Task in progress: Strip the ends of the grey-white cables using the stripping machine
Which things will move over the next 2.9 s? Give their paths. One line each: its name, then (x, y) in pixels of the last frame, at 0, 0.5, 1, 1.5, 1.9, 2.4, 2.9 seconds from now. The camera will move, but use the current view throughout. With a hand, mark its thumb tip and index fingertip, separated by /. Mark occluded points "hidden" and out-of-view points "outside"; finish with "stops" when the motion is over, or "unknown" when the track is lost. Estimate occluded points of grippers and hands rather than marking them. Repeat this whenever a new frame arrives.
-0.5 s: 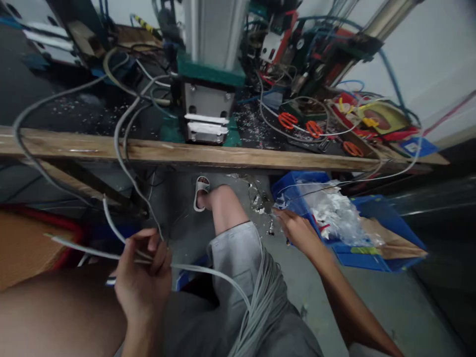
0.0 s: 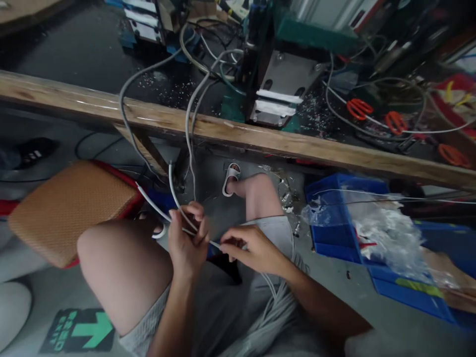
grey-white cable: (182, 229) (225, 216) (250, 188) (200, 234) (204, 234) (212, 234) (213, 225)
grey-white cable: (186, 218) (215, 206) (164, 218) (163, 224) (173, 230) (180, 231) (188, 228)
left hand: (175, 207)/(197, 213) (226, 220)/(230, 221) (169, 209)/(176, 216) (178, 213)/(182, 213) (190, 221)/(190, 226) (198, 227)/(196, 233) (200, 213)/(201, 222)
right hand: (219, 246)/(222, 250) (230, 223)/(232, 225) (238, 189)/(212, 199) (200, 234)/(216, 257) (197, 234)/(207, 245) (202, 233)/(218, 244) (204, 220)/(211, 236)

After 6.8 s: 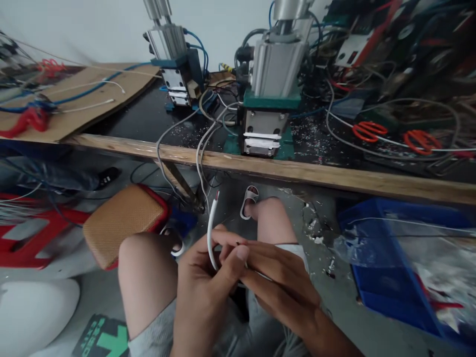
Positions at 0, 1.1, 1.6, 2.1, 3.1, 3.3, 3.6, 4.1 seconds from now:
grey-white cable: (262, 275) hidden hidden (225, 282) (222, 292) (222, 294) (225, 293) (226, 288)
grey-white cable: (214, 264) hidden hidden (173, 286) (182, 297) stops
orange-handled scissors: (373, 132) hidden hidden hidden (239, 299) (239, 296) (241, 289) (243, 285)

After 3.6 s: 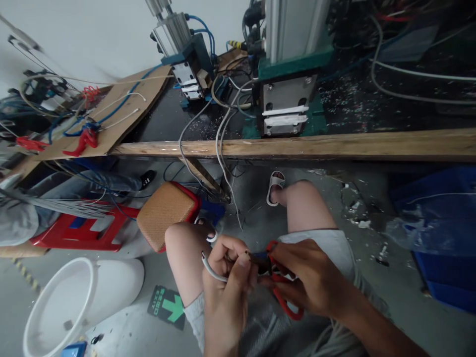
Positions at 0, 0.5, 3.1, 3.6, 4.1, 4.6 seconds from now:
grey-white cable: (262, 275) (262, 271) (252, 260) (374, 262) hidden hidden
grey-white cable: (222, 279) (223, 278) (206, 281) (220, 274) (239, 252) (258, 230)
orange-handled scissors: (277, 272) (279, 269) (456, 80) stops
left hand: (242, 251)/(247, 261) (245, 250)/(251, 257) (224, 249)/(226, 252) (237, 244)/(236, 245) unknown
right hand: (267, 276)/(279, 274) (268, 274)/(280, 269) (306, 240)/(290, 221) (386, 241)/(376, 246) (363, 287)/(356, 287) (258, 209)/(251, 209)

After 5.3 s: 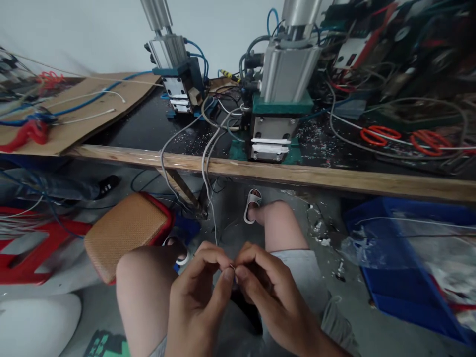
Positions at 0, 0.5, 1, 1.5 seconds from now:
grey-white cable: (236, 279) (230, 286) (229, 296) (230, 281)
left hand: (230, 263)/(231, 268) (226, 277)/(229, 284) (223, 292)/(228, 296) (222, 265)/(222, 284)
right hand: (235, 267)/(234, 280) (230, 285)/(236, 302) (229, 292)/(240, 306) (231, 271)/(231, 287)

